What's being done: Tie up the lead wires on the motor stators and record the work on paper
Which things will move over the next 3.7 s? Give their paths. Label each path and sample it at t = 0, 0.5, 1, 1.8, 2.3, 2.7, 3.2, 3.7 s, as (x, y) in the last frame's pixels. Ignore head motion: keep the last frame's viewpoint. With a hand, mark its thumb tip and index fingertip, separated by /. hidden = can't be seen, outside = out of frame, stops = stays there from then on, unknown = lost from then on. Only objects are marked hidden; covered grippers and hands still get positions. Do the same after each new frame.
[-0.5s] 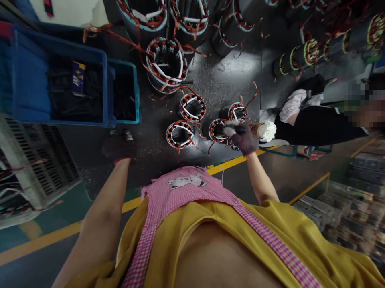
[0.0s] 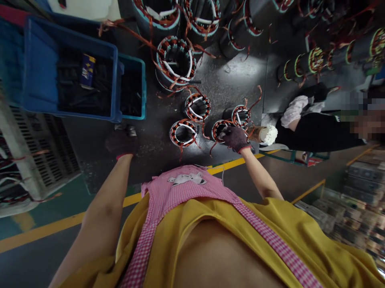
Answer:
right hand: (221, 136)/(221, 133) (210, 104)/(211, 103) (198, 108)/(200, 107) (186, 135)/(187, 134) (189, 134)/(191, 129) (168, 167)/(172, 160) (110, 218)/(126, 202) (165, 178)/(169, 165)

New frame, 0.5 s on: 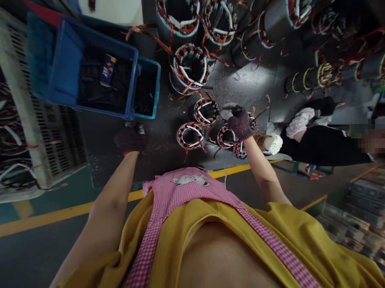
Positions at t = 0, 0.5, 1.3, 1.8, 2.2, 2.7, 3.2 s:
right hand: (219, 109)/(220, 108) (206, 112)/(208, 111) (192, 138)/(194, 136) (197, 136)/(199, 132) (176, 167)/(179, 160) (116, 212)/(132, 198) (169, 178)/(173, 165)

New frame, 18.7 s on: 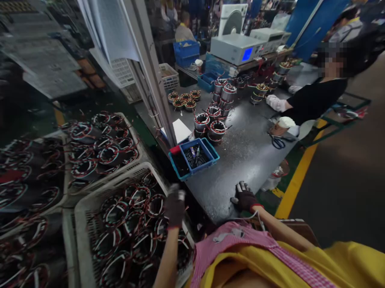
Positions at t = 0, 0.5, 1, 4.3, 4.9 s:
large stator with white sleeved leads: hidden hidden hidden (232, 178) (224, 182)
left hand: (179, 194)/(179, 188) (234, 180)/(230, 172) (230, 151)/(227, 146) (233, 190)/(230, 180) (220, 183)/(210, 176)
right hand: (233, 199)/(237, 185) (250, 169)/(247, 163) (246, 144)/(242, 141) unknown

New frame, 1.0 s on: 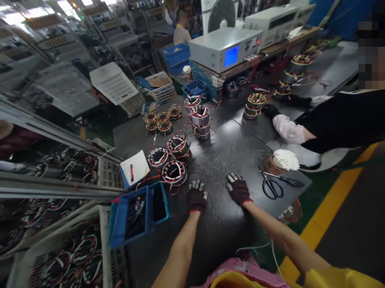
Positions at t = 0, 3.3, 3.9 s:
large stator with white sleeved leads: hidden outside (150, 278)
left hand: (204, 193)/(203, 183) outside (139, 283)/(136, 260)

